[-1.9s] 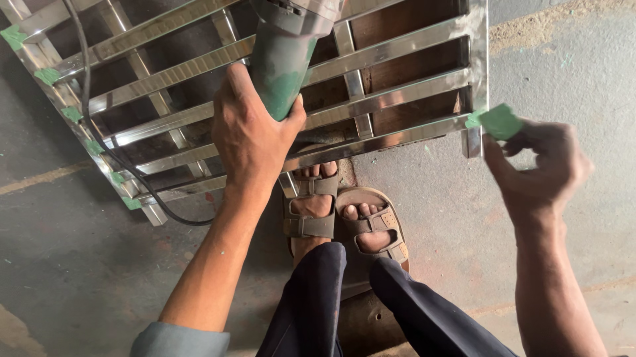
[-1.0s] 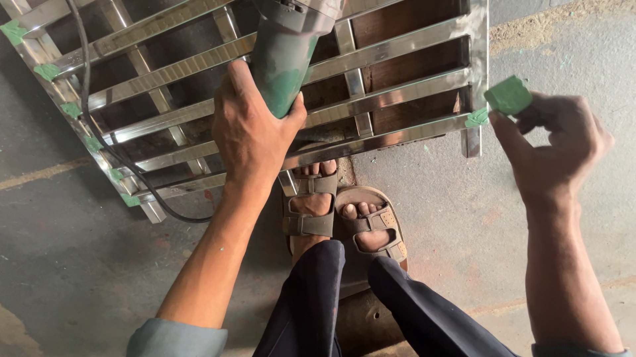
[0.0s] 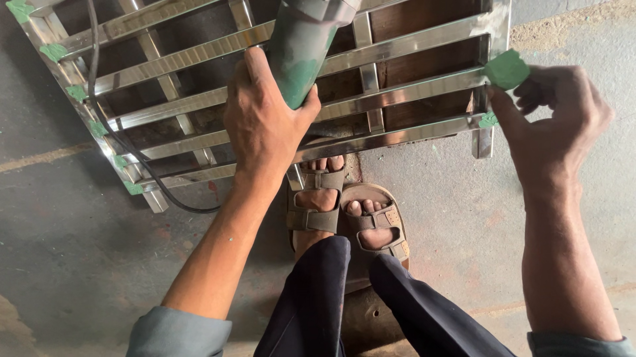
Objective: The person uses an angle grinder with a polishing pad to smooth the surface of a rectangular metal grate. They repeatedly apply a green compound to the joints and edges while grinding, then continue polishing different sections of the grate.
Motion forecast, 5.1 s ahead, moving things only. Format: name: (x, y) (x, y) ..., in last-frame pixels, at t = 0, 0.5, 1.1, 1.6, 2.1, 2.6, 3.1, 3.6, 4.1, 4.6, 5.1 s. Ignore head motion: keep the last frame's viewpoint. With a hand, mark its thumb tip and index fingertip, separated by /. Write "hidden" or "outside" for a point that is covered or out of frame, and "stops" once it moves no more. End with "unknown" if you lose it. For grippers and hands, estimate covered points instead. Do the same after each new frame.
green angle grinder with red polishing pad: (303, 38) (303, 38) (303, 40) (304, 40) (302, 41) (301, 39) (299, 47) (290, 57) (264, 81) (299, 55) (382, 85)
green polishing compound block: (507, 70) (507, 82) (514, 77) (509, 84) (512, 69) (509, 78) (522, 93) (543, 85) stops
left hand: (313, 87)/(262, 51) (313, 86)/(263, 51) (313, 86)/(263, 51) (314, 87)/(262, 49) (313, 87)/(263, 53) (312, 84)/(267, 58) (314, 89)/(268, 65) (311, 94)/(264, 65) (302, 112)/(246, 82) (318, 92)/(269, 67) (379, 156)/(383, 95)
right hand: (504, 91)/(527, 83) (497, 100)/(527, 103) (504, 99)/(528, 91) (500, 99)/(528, 89) (511, 89)/(533, 73) (509, 96)/(529, 74) (513, 111)/(542, 95) (526, 104)/(563, 91) (536, 99)/(549, 95) (547, 98)/(563, 87) (518, 178)/(484, 103)

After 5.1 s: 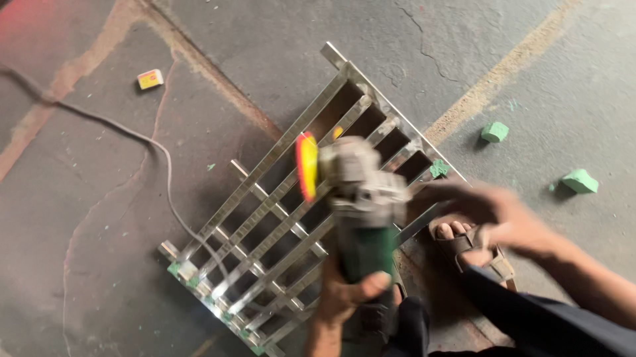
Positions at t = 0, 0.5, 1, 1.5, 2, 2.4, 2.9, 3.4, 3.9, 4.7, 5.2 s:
green angle grinder with red polishing pad: (365, 233) outside (608, 139) (501, 177) (376, 207) (379, 200) (387, 188) (398, 206) (377, 191) (360, 207) (358, 206)
left hand: (381, 279)/(372, 231) (577, 304)/(517, 206) (521, 300)/(503, 246) (479, 315)/(486, 251) (374, 267)/(379, 244) (379, 253)/(383, 251) (386, 244)/(392, 245) (391, 257)/(398, 254) (363, 252)/(386, 267) (345, 256)/(351, 244) (338, 259)/(350, 251)
right hand: (484, 240)/(442, 191) outside outside/(548, 151) (493, 196)/(473, 173) (377, 236)/(367, 187) (384, 223)/(372, 189) (390, 210)/(379, 168) (396, 210)/(378, 197) (386, 196)/(366, 187) stops

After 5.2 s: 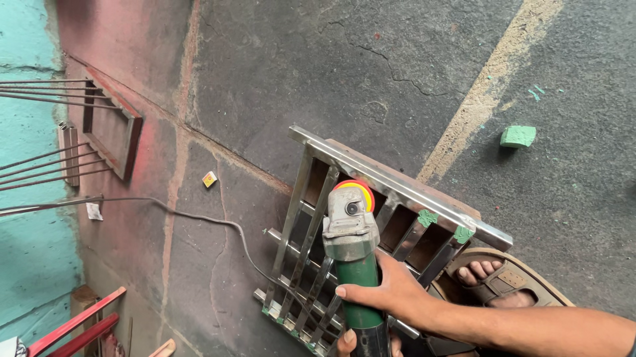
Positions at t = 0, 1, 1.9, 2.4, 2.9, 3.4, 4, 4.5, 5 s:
green angle grinder with red polishing pad: (357, 275) (358, 275) (360, 274) (365, 298) (385, 298) (381, 294) (383, 300) (376, 306) (380, 300)
left hand: (350, 327)/(379, 303) (347, 329)/(384, 308) (351, 328)/(387, 311) (358, 351)/(395, 327) (375, 352)/(397, 315) (369, 347)/(395, 314) (366, 344)/(395, 315) (359, 348)/(401, 342) (361, 346)/(396, 321)
right hand: (342, 292)/(349, 260) (344, 289)/(349, 257) (347, 287)/(351, 257) (355, 320)/(362, 277) (378, 317)/(377, 275) (372, 312)/(375, 276) (374, 315)/(373, 279) (370, 320)/(366, 286) (372, 316)/(370, 281)

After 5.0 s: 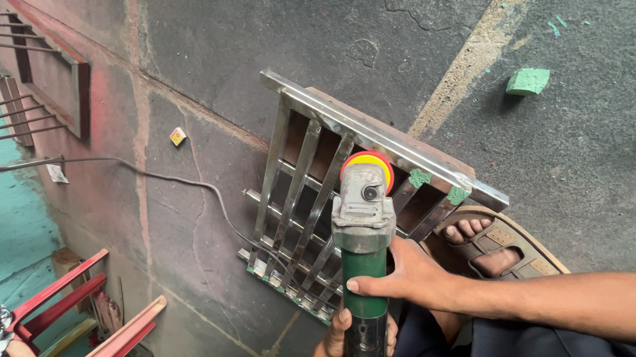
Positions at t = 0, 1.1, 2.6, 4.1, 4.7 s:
left hand: (344, 312)/(380, 282) (343, 311)/(375, 278) (347, 306)/(378, 275) (335, 312)/(367, 283) (334, 310)/(363, 275)

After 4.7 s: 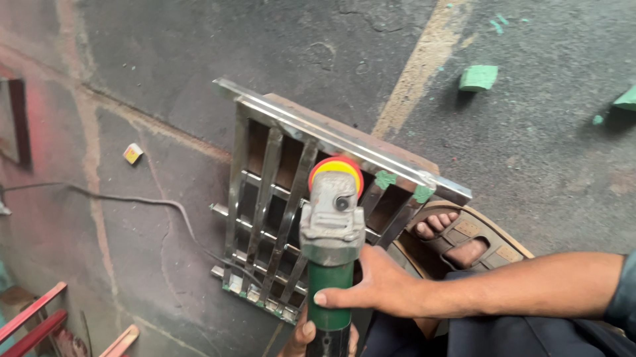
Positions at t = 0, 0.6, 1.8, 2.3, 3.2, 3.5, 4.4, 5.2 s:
green angle grinder with red polishing pad: (330, 276) (331, 274) (320, 280) (300, 255) (303, 254) (306, 253) (311, 238) (321, 243)
left hand: (310, 323)/(339, 281) (310, 321)/(338, 286) (299, 324)/(344, 311) (285, 306)/(334, 297) (287, 307)/(335, 309) (295, 308)/(335, 301) (313, 289)/(366, 273) (318, 292)/(372, 282)
right hand: (323, 300)/(318, 258) (320, 298)/(317, 254) (311, 302)/(309, 253) (292, 278)/(293, 233) (296, 277)/(294, 235) (300, 278)/(300, 235) (310, 264)/(327, 221) (316, 268)/(335, 228)

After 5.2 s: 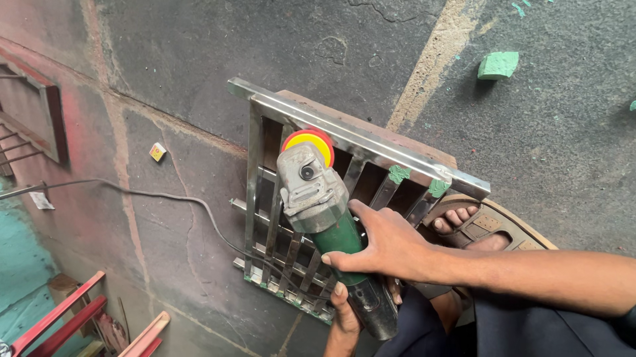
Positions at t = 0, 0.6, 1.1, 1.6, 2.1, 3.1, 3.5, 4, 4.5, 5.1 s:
green angle grinder with red polishing pad: (336, 238) (331, 246) (325, 249) (310, 248) (332, 242) (332, 237) (330, 235) (340, 238) (489, 183) (515, 159)
left hand: (334, 286)/(388, 277) (323, 294)/(379, 295) (312, 297)/(363, 298) (297, 296)/(347, 285) (315, 295)/(390, 301) (336, 299)/(392, 286) (335, 298)/(386, 283) (387, 330)/(406, 283) (545, 264)/(565, 218) (542, 230)/(573, 171)
right hand: (330, 263)/(350, 223) (324, 270)/(340, 227) (318, 273)/(331, 227) (312, 270)/(322, 236) (316, 255)/(319, 214) (318, 249)/(318, 207) (318, 251)/(319, 210) (330, 271)/(328, 210) (473, 221)/(475, 156) (494, 192)/(528, 142)

